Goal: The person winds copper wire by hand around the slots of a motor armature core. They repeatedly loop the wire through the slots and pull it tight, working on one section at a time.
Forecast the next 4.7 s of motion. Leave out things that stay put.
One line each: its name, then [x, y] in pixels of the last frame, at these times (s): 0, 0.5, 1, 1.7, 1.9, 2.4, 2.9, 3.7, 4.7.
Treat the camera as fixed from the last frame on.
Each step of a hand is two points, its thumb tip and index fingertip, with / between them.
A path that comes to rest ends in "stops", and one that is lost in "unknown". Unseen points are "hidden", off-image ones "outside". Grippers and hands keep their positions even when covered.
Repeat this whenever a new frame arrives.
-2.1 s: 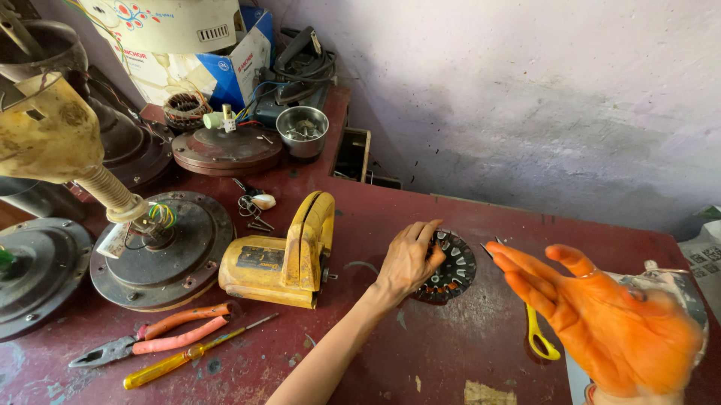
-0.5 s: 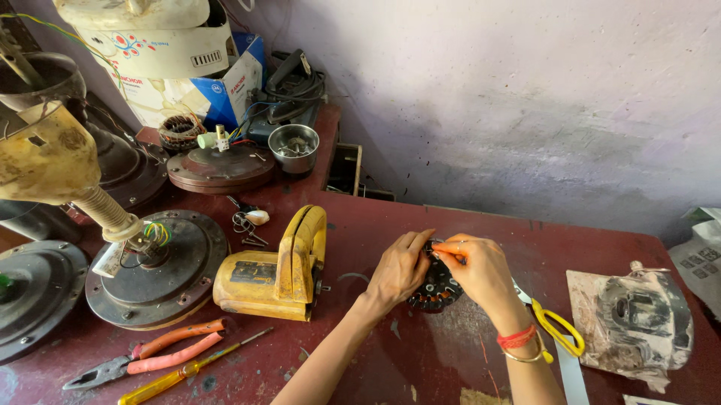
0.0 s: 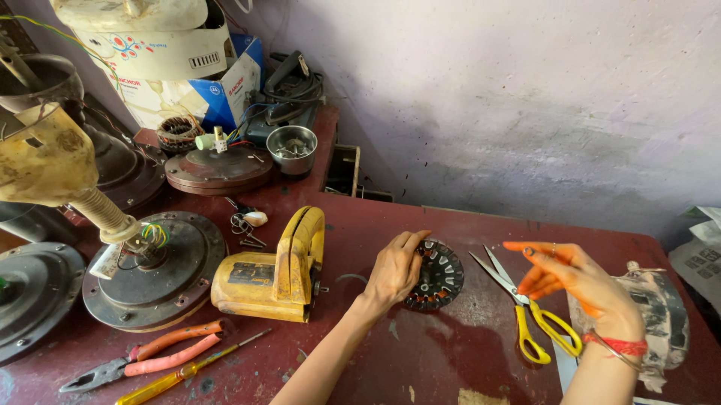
left hand: [414, 252]/[424, 231] [421, 255]/[428, 230] [421, 254]/[430, 230] [429, 253]/[431, 231] [433, 254]/[434, 231] [435, 254]/[434, 233] [434, 252]/[426, 237] [434, 266]/[424, 252] [434, 264]/[426, 240]
right hand: [533, 251]/[513, 249] [427, 264]/[428, 241] [450, 242]/[451, 239] [439, 229]/[436, 227] [442, 231]/[437, 229] [447, 237]/[438, 236] [449, 242]/[441, 245] [449, 235]/[455, 231] [438, 280]/[437, 274]

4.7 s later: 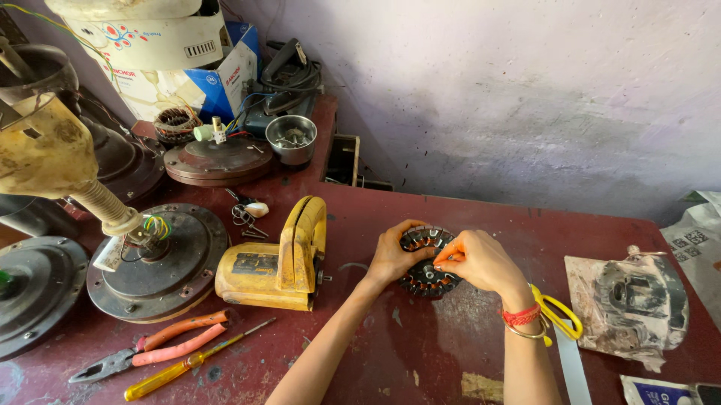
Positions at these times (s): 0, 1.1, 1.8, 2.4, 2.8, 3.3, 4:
right hand: [439, 265]/[438, 259] [447, 219]/[449, 214] [442, 217]/[442, 212] [443, 221]/[437, 222] [447, 226]/[442, 230] [448, 226]/[437, 228] [448, 231]/[442, 235]

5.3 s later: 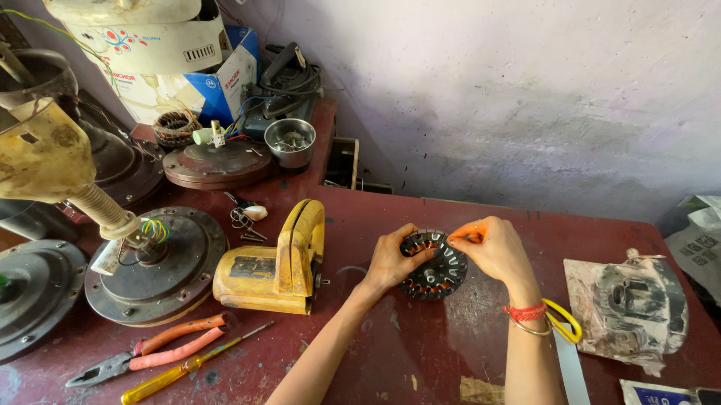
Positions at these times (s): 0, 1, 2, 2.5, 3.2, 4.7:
left hand: [434, 252]/[422, 240] [437, 258]/[425, 227] [425, 246]/[429, 223] [422, 245]/[423, 213] [429, 245]/[430, 226] [436, 249]/[431, 226]
right hand: [454, 241]/[456, 235] [443, 263]/[440, 254] [450, 238]/[449, 232] [442, 214]/[446, 211] [444, 221]/[445, 216] [455, 228]/[453, 222]

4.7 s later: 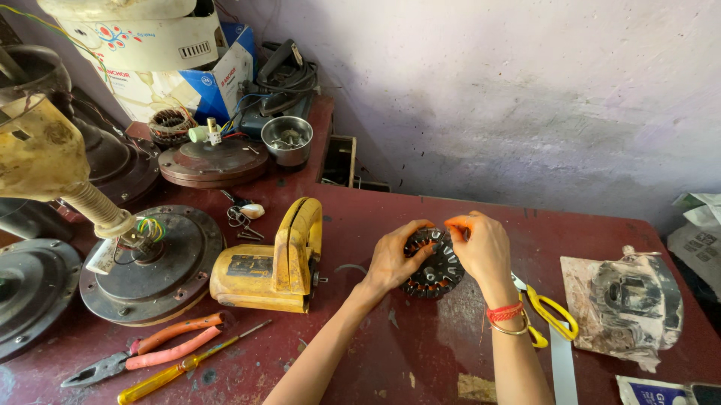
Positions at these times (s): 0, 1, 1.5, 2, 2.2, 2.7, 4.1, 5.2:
black round slotted armature core: [431, 263] [429, 262] [427, 263] [429, 264] [428, 264] [427, 264] [416, 254] [421, 246]
thin copper wire: [482, 326] [479, 325] [478, 324] [481, 326] [475, 323] [466, 319] [442, 333] [438, 347]
left hand: [433, 247]/[429, 224] [428, 243]/[424, 231] [430, 247]/[425, 229] [428, 253]/[428, 228] [432, 257]/[425, 227] [431, 251]/[419, 224] [418, 240]/[399, 217] [417, 234]/[401, 211]
right hand: [452, 226]/[450, 221] [458, 225]/[456, 221] [442, 266]/[440, 262] [442, 267]/[438, 262] [437, 267]/[435, 262] [435, 271]/[431, 264] [439, 247]/[438, 241] [442, 240]/[441, 236]

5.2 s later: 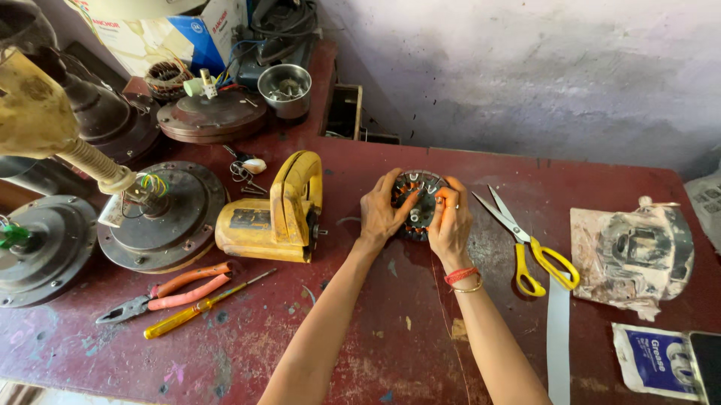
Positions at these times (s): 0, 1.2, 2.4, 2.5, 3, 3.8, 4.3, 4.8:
black round slotted armature core: [419, 205] [421, 211] [416, 212] [417, 214] stops
thin copper wire: [440, 301] [436, 283] [433, 281] [435, 277] hidden hidden hidden hidden
left hand: [415, 193]/[398, 170] [418, 198]/[405, 172] [416, 199]/[403, 174] [415, 200]/[404, 176] [418, 200]/[407, 184] [407, 191]/[403, 177] stops
right hand: [440, 197]/[440, 193] [438, 205]/[438, 200] [422, 210]/[420, 204] [418, 209]/[416, 203] [423, 210]/[418, 206] [425, 216]/[428, 236] [525, 185]/[481, 167] [454, 212]/[473, 171]

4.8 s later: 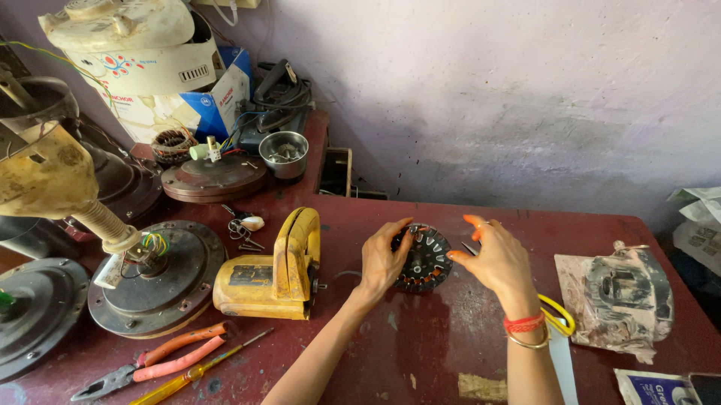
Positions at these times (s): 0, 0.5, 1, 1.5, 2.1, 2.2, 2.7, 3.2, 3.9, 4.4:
right hand: [451, 254]/[468, 215] [423, 233]/[424, 225] [425, 220]/[425, 214] [422, 214]/[427, 212] [421, 204]/[426, 201] [421, 204]/[425, 201] [424, 205]/[426, 202] [427, 210]/[431, 210] stops

